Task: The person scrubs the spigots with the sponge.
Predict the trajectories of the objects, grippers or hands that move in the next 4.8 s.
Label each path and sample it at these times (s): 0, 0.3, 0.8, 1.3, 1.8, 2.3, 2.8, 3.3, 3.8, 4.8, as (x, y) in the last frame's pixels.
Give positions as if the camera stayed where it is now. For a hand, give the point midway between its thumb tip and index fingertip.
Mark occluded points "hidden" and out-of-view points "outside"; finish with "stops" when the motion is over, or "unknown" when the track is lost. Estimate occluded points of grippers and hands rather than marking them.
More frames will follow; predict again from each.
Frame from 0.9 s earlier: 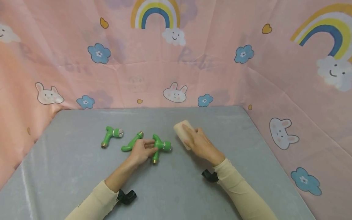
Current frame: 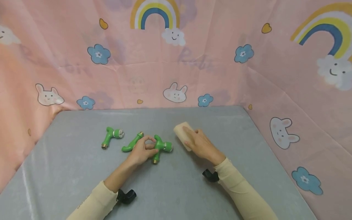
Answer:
beige sponge: (184, 134) (184, 134) (184, 136) (184, 137) (184, 137) (186, 135) (185, 133) (184, 132) (181, 128) (185, 121)
green spigot: (133, 143) (133, 143) (133, 143) (133, 143) (133, 143) (133, 143) (136, 142) (137, 141) (143, 133) (160, 134)
left hand: (163, 146) (164, 144) (162, 146) (162, 147) (162, 146) (153, 134) (140, 140) (143, 143) (148, 134) (163, 136)
right hand: (190, 134) (190, 134) (189, 135) (189, 136) (189, 136) (190, 135) (190, 134) (189, 133) (186, 130) (189, 124)

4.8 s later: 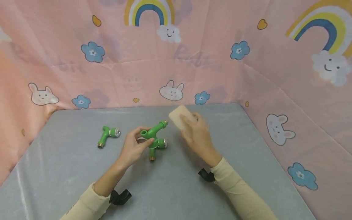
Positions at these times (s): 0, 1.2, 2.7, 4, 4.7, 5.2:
beige sponge: (181, 119) (171, 124) (176, 119) (170, 122) (167, 125) (172, 121)
green spigot: (152, 132) (152, 132) (159, 129) (161, 133) (161, 137) (159, 135)
right hand: (185, 122) (178, 128) (183, 125) (180, 127) (177, 130) (179, 128)

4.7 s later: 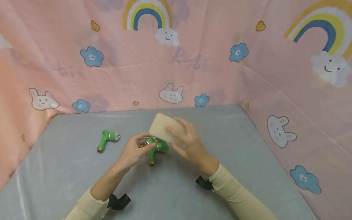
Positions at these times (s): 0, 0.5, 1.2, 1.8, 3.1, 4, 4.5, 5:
beige sponge: (166, 128) (171, 124) (166, 132) (168, 131) (168, 128) (179, 120) (170, 128) (180, 122)
green spigot: (157, 142) (156, 140) (148, 141) (149, 135) (153, 136) (159, 138) stops
left hand: (161, 140) (159, 138) (158, 139) (157, 139) (153, 132) (156, 134) (159, 136) (161, 139)
right hand: (176, 133) (178, 131) (173, 137) (175, 134) (176, 133) (184, 127) (176, 133) (184, 125)

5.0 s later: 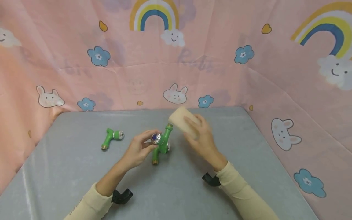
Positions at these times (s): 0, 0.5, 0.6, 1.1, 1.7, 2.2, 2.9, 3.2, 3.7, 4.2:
beige sponge: (184, 122) (178, 128) (180, 127) (183, 123) (186, 120) (169, 128) (182, 121) (171, 130) (172, 128) (169, 130)
green spigot: (163, 140) (164, 144) (164, 144) (164, 142) (159, 135) (152, 132) (159, 136) (155, 136) (155, 142) (156, 142)
left hand: (165, 139) (167, 142) (168, 142) (166, 140) (158, 130) (154, 128) (157, 129) (156, 128) (159, 128) (164, 134)
right hand: (188, 126) (184, 130) (186, 129) (188, 126) (192, 122) (176, 133) (185, 126) (178, 134) (179, 133) (176, 135)

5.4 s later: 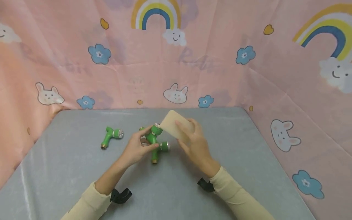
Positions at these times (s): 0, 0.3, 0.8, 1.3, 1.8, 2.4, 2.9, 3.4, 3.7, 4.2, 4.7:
beige sponge: (175, 125) (172, 127) (173, 128) (168, 133) (179, 124) (178, 128) (171, 132) (169, 130) (175, 127) (170, 129) (171, 129)
green spigot: (152, 135) (151, 137) (152, 137) (149, 137) (152, 136) (154, 137) (152, 136) (153, 140) (158, 141) (158, 143) (160, 144)
left hand: (162, 135) (162, 136) (162, 137) (163, 140) (162, 139) (163, 141) (161, 139) (162, 139) (164, 140) (166, 139) (168, 141)
right hand: (182, 131) (178, 134) (180, 134) (176, 136) (184, 130) (183, 132) (178, 135) (179, 134) (181, 132) (178, 135) (179, 134)

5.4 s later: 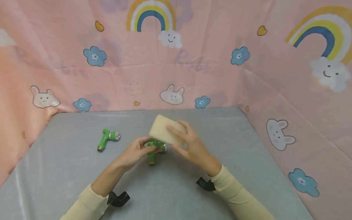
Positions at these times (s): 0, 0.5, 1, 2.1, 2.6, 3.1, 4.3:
beige sponge: (167, 130) (178, 123) (170, 128) (177, 126) (171, 128) (172, 126) (176, 135)
green spigot: (156, 145) (160, 142) (158, 141) (158, 141) (158, 145) (158, 142) (148, 135)
left hand: (165, 141) (164, 141) (162, 138) (160, 138) (161, 141) (161, 137) (147, 130)
right hand: (176, 134) (183, 128) (177, 134) (184, 130) (180, 134) (180, 130) (183, 136)

